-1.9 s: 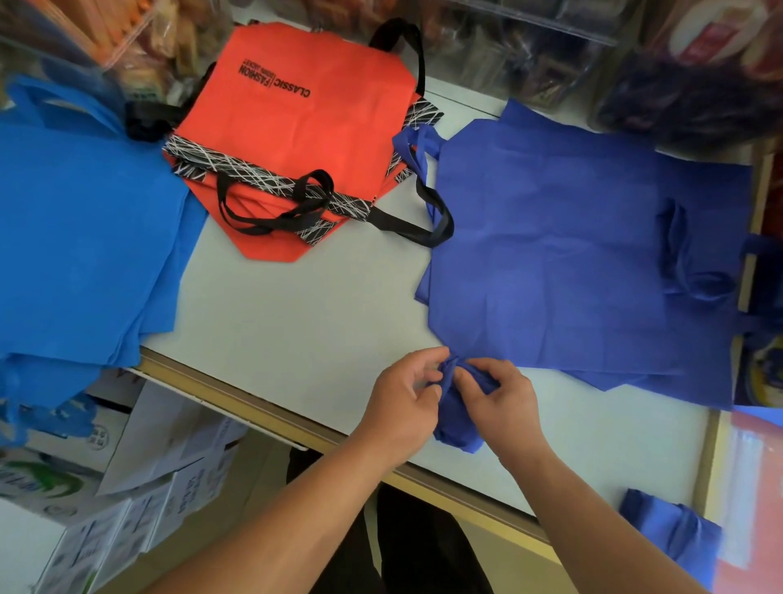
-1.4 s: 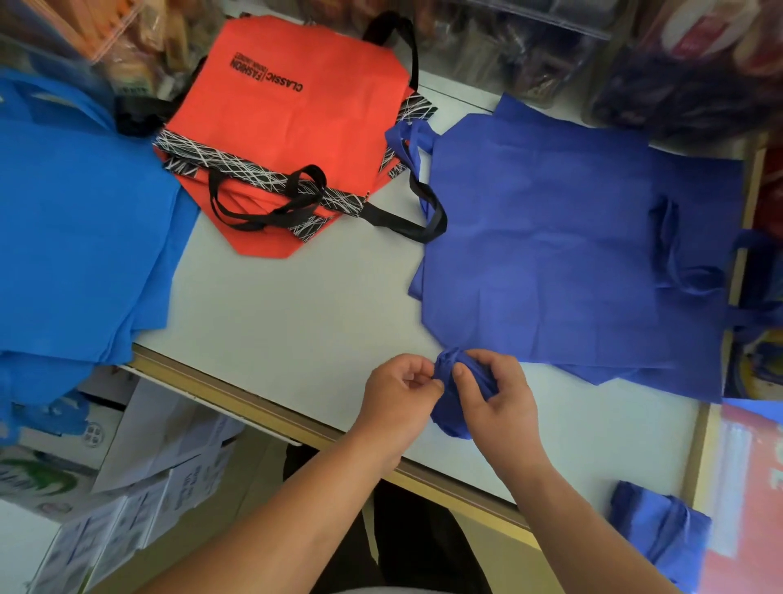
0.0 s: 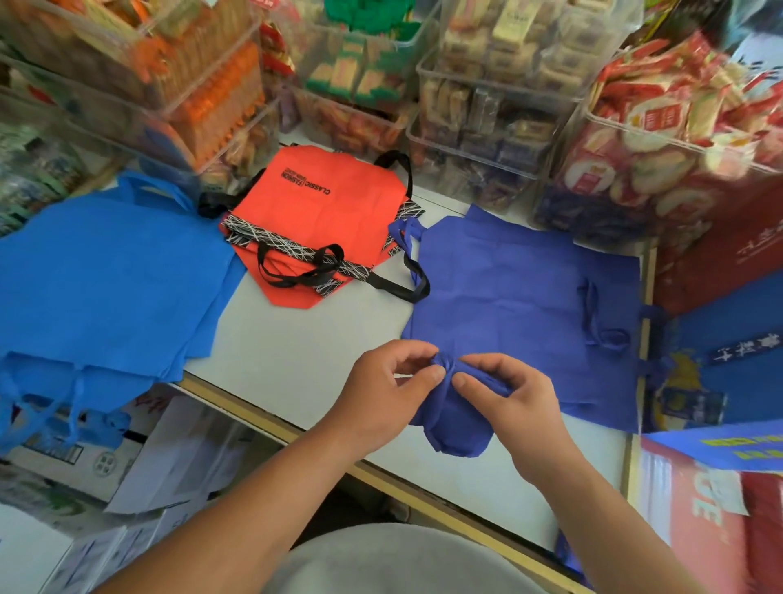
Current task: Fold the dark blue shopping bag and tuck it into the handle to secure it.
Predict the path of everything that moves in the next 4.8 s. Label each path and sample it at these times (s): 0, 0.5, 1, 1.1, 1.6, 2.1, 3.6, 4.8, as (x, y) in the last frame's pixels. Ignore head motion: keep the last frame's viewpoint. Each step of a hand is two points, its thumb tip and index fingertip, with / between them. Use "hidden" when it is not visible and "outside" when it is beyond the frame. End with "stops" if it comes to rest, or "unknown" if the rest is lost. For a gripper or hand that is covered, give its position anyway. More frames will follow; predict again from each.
dark blue shopping bag: (459, 408) (452, 411) (456, 386) (452, 389) (465, 404) (520, 431) (537, 519) (529, 512)
left hand: (435, 366)/(438, 347) (433, 376)/(442, 359) (437, 361)/(440, 336) (440, 365)/(443, 339) (451, 366)/(451, 359) (524, 400)/(509, 378) (538, 524)/(534, 474) (472, 324)/(468, 333)
right hand: (459, 375)/(461, 366) (449, 371)/(447, 366) (457, 362)/(457, 367) (457, 362)/(456, 368) (483, 358)/(503, 394) (550, 395)/(524, 428) (578, 541)/(597, 511) (480, 375)/(499, 333)

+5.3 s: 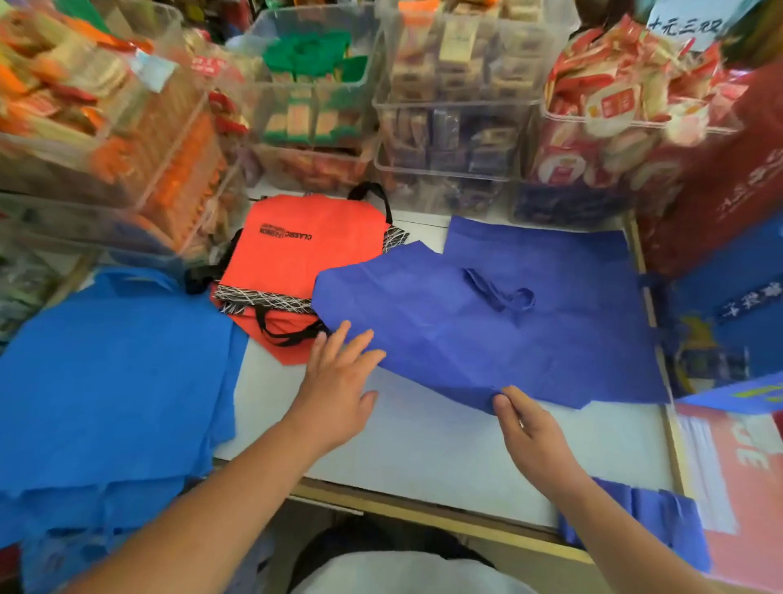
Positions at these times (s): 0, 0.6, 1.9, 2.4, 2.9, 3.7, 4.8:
dark blue shopping bag: (440, 328) (407, 415) (402, 408) (388, 418) (388, 418) (419, 376) (411, 374)
left hand: (371, 397)/(377, 360) (336, 375)/(342, 353) (324, 409)/(322, 411) (310, 391)/(332, 383) (338, 412)/(356, 380) (362, 444)/(372, 426) (400, 404)/(394, 371)
right hand: (497, 399)/(505, 424) (501, 410)/(499, 427) (416, 454)/(431, 429) (462, 409)/(471, 411) (466, 401)/(495, 420) (453, 286)/(488, 269) (401, 421)/(387, 423)

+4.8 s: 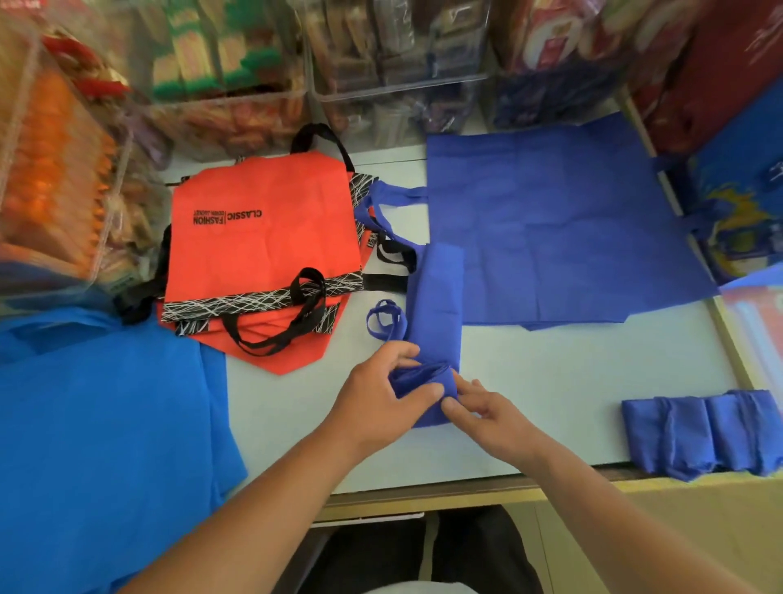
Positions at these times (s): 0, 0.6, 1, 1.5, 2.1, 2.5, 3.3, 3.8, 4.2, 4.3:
dark blue shopping bag: (432, 343) (449, 347) (440, 353) (439, 353) (443, 414) (442, 398) (446, 376) (441, 373) (459, 371) (471, 379)
left hand: (439, 389)/(418, 350) (430, 352)/(417, 367) (426, 353)/(406, 354) (420, 417)/(430, 388) (435, 465)/(434, 445) (449, 447)/(443, 415) (435, 383)/(430, 344) (427, 380)/(421, 336) (460, 386)/(441, 311) (476, 390)/(454, 309)
right hand: (440, 403)/(423, 408) (469, 336)/(468, 351) (442, 316)/(442, 281) (455, 293)/(446, 285) (437, 365)/(434, 354) (455, 367)/(440, 340) (451, 357)/(444, 341) (447, 337)/(451, 351) (464, 325)/(456, 317) (479, 323)/(466, 322)

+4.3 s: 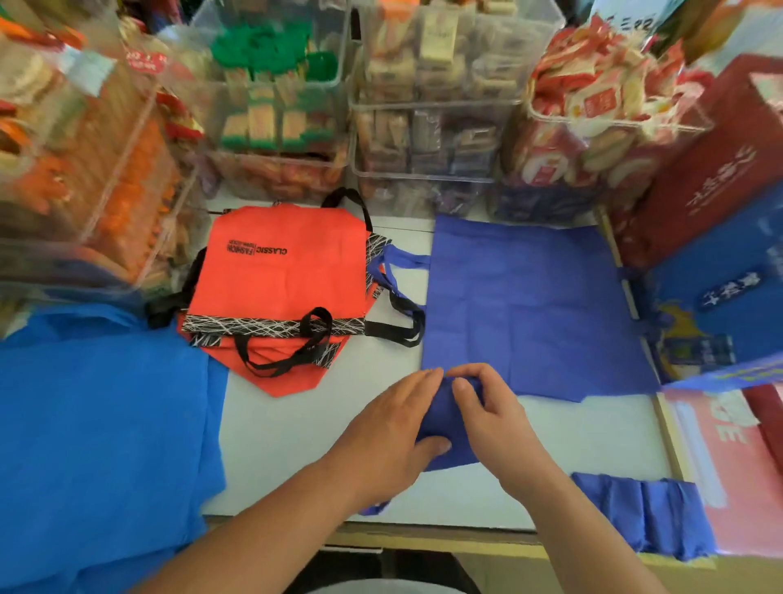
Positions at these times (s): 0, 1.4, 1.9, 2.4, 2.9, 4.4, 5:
dark blue shopping bag: (445, 424) (548, 439) (541, 415) (571, 413) (501, 443) (400, 450) (402, 454)
left hand: (447, 434)/(440, 364) (488, 487)/(482, 488) (515, 474)/(501, 407) (505, 464)/(503, 465) (394, 388)/(388, 411) (361, 456)/(355, 454) (356, 474)/(336, 466)
right hand: (458, 379)/(448, 377) (524, 374)/(530, 383) (521, 352)/(526, 363) (540, 359)/(550, 368) (489, 398)/(498, 403) (379, 438)/(392, 402) (383, 442)/(389, 404)

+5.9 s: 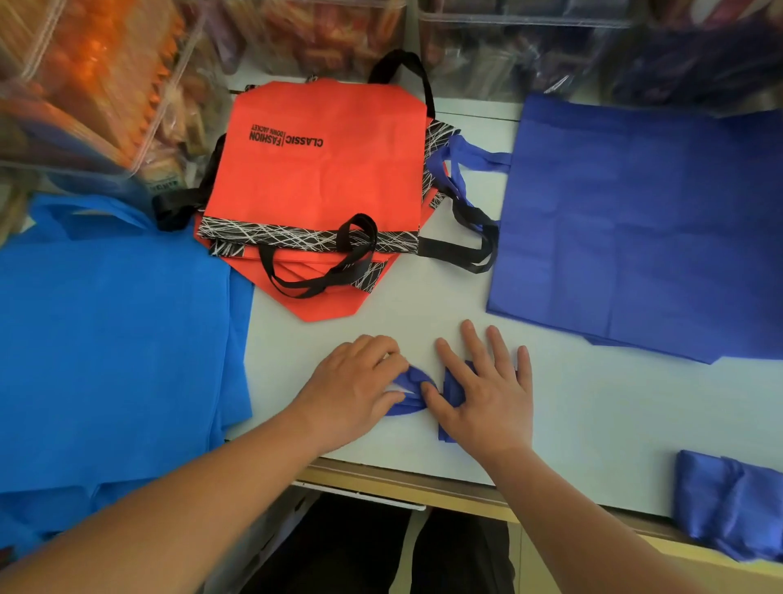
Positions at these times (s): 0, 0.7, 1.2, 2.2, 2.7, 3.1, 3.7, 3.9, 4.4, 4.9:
dark blue shopping bag: (458, 398) (454, 400) (455, 398) (457, 402) (478, 410) (486, 419) (607, 474) (676, 463) (744, 490) (699, 449)
left hand: (397, 396)/(398, 370) (365, 421)/(374, 405) (410, 353)/(398, 369) (407, 359)/(404, 375) (408, 355)/(397, 377) (428, 361)/(417, 383) (549, 396)/(546, 422) (631, 392)/(620, 421) (704, 397)/(757, 435) (644, 436)/(605, 434)
right hand: (428, 381)/(443, 338) (426, 385)/(443, 338) (422, 386)/(440, 339) (434, 388)/(445, 347) (475, 382)/(529, 360) (485, 382)/(526, 390) (626, 524)/(635, 444) (680, 502)/(690, 434) (698, 475)/(699, 377) (694, 437)/(696, 373)

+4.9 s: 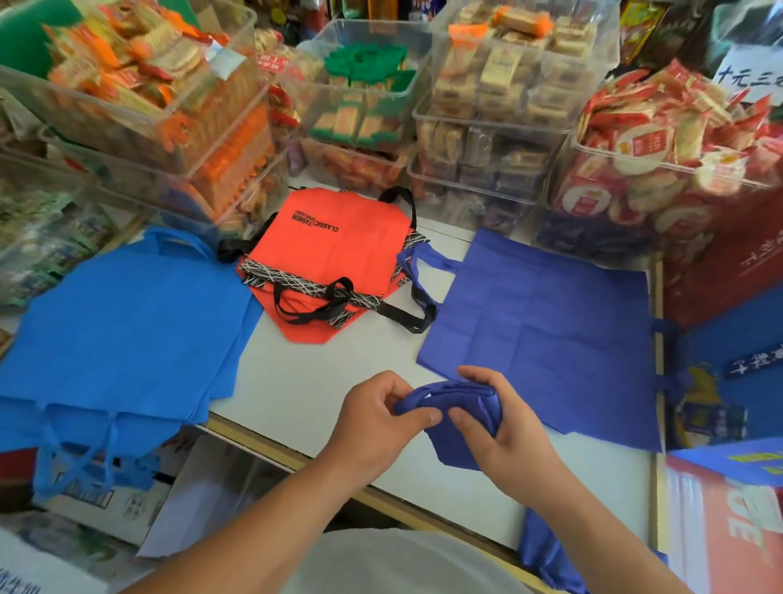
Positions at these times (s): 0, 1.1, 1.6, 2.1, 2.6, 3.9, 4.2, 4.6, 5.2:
dark blue shopping bag: (458, 420) (463, 404) (462, 400) (464, 414) (463, 422) (451, 420) (451, 413) (467, 404) (458, 423)
left hand: (435, 410)/(416, 406) (439, 405)/(450, 373) (446, 417)/(475, 373) (440, 399)/(440, 404) (458, 397)/(455, 420) (420, 381)/(429, 379) (420, 378)/(429, 380) (435, 367)/(442, 367) (426, 381)/(440, 392)
right hand: (456, 412)/(461, 378) (452, 398)/(456, 387) (445, 400)/(452, 374) (452, 395)/(473, 406) (447, 421)/(444, 405) (435, 415)/(434, 386) (442, 405)/(446, 393) (454, 393)/(458, 380) (461, 409)/(439, 392)

